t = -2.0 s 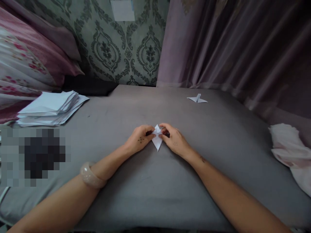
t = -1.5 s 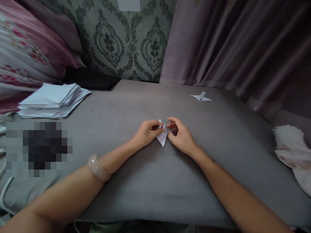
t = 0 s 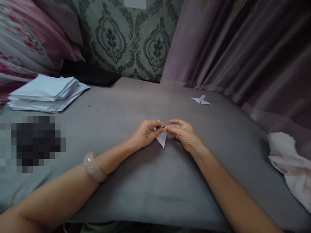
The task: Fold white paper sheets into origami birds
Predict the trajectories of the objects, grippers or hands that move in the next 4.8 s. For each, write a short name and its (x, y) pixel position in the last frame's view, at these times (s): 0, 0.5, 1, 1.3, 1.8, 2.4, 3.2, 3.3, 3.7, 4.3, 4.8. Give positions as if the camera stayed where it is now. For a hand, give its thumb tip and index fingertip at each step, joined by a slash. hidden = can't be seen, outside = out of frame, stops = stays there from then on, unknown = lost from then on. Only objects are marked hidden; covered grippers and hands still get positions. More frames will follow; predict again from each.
white origami bird: (162, 136) (162, 135) (162, 134) (162, 135) (162, 135) (160, 132) (161, 128) (160, 130) (160, 133) (160, 135) (162, 135)
left hand: (166, 129)/(167, 130) (165, 129)/(167, 131) (166, 128)/(166, 131) (167, 128)/(166, 130) (167, 128)/(167, 129) (161, 129)/(158, 121) (155, 125)/(155, 122) (159, 127)/(155, 119) (161, 129)/(159, 131) (160, 129)/(161, 132) (162, 130)/(161, 134)
right hand: (166, 127)/(169, 122) (166, 128)/(172, 122) (171, 127)/(174, 120) (170, 130)/(166, 123) (170, 130)/(166, 122) (161, 141)/(165, 128) (166, 130)/(165, 119) (167, 129)/(165, 118) (166, 130)/(165, 128) (162, 127)/(162, 131) (165, 127)/(164, 130)

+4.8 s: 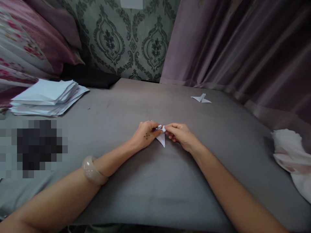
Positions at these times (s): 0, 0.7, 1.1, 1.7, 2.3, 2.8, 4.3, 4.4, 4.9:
white origami bird: (162, 135) (162, 136) (162, 136) (163, 135) (162, 136) (162, 135) (157, 128) (156, 129) (158, 130)
left hand: (162, 131)/(161, 134) (162, 131)/(161, 136) (163, 130)/(161, 135) (164, 131)/(160, 136) (164, 131)/(162, 136) (164, 130)/(164, 132) (152, 128)/(156, 125) (151, 128)/(156, 125) (158, 125)/(158, 126)
right hand: (165, 127)/(164, 131) (165, 130)/(166, 133) (164, 128)/(166, 131) (165, 130)/(167, 133) (165, 128)/(166, 133) (166, 127)/(167, 134) (168, 128)/(158, 123) (168, 128)/(158, 124) (163, 126)/(160, 126)

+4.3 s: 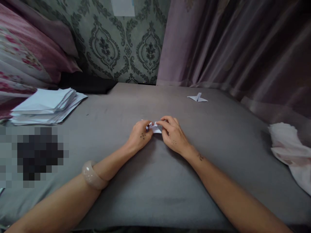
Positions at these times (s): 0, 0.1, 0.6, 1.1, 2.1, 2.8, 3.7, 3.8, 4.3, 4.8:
white origami bird: (155, 129) (154, 131) (155, 131) (156, 132) (157, 124) (152, 122) (182, 95) (181, 93) (179, 94) (179, 93)
left hand: (150, 130)/(154, 126) (149, 130)/(154, 127) (156, 127)/(156, 128) (158, 126)/(158, 129) (153, 125)/(153, 120) (144, 128)/(153, 127) (146, 119)/(147, 119) stops
right hand: (165, 129)/(156, 124) (166, 129)/(155, 125) (161, 127)/(157, 128) (161, 126)/(158, 127) (162, 130)/(159, 129) (151, 130)/(153, 131) (184, 98)/(184, 100) (183, 97)/(182, 98) (176, 97)/(179, 96) (178, 97)/(178, 99)

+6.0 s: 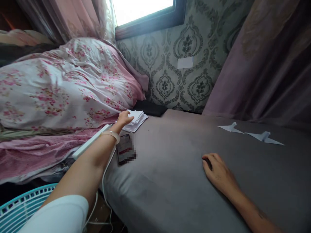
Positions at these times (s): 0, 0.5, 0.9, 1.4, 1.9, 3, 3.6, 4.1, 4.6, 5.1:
white paper sheet: (133, 115) (134, 115) (133, 113) (152, 98) (205, 153) (203, 160) (210, 149) (208, 149) (211, 154) (214, 157)
left hand: (134, 118)/(131, 114) (138, 122)/(132, 116) (135, 118)/(133, 117) (146, 103)/(147, 98) (196, 157)/(198, 147) (191, 155)/(190, 148) (204, 155)/(204, 156) (209, 156)/(202, 145) (204, 149)/(203, 148) (201, 146)/(202, 152)
right hand: (205, 161)/(202, 159) (205, 161)/(202, 160) (205, 161)/(203, 159) (204, 161)/(201, 158) (230, 173)/(216, 153) (219, 165)/(224, 161) (231, 157)/(230, 156) (215, 161)/(211, 156) (229, 157)/(222, 158) (239, 155)/(230, 160)

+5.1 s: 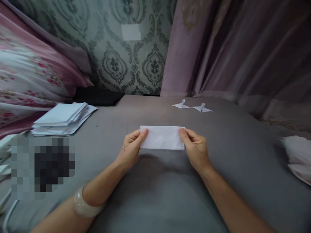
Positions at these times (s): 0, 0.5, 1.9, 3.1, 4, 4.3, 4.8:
white paper sheet: (162, 137) (161, 138) (157, 140) (156, 140) (160, 143) (159, 138) (160, 143)
left hand: (148, 130)/(151, 136) (146, 129)/(150, 132) (153, 146)/(152, 148) (153, 148)/(152, 146) (157, 139)/(159, 139) (155, 136)/(157, 137) (155, 147)/(155, 148)
right hand: (180, 130)/(175, 136) (178, 132)/(175, 139) (163, 146)/(161, 148) (165, 142)/(161, 139) (166, 137)/(163, 138) (163, 141)/(161, 143) (168, 147)/(164, 148)

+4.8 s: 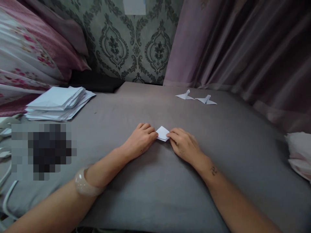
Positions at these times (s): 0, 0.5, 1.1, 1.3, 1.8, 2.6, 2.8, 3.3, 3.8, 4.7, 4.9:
left hand: (157, 138)/(157, 138) (157, 132)/(154, 136) (157, 133)/(153, 136) (157, 132)/(152, 136) (158, 132)/(158, 132) (147, 141)/(151, 144) (145, 141)/(150, 145) (146, 140)/(150, 144) (157, 135)/(150, 139) (156, 134)/(159, 134) (157, 134)/(160, 132)
right hand: (170, 138)/(166, 139) (169, 132)/(170, 136) (169, 132)/(172, 135) (169, 132)/(172, 135) (172, 134)/(175, 133) (156, 134)/(162, 130) (154, 135)/(161, 129) (165, 136)/(164, 131) (170, 138)/(171, 133) (172, 128)/(166, 130) (168, 129)/(165, 132)

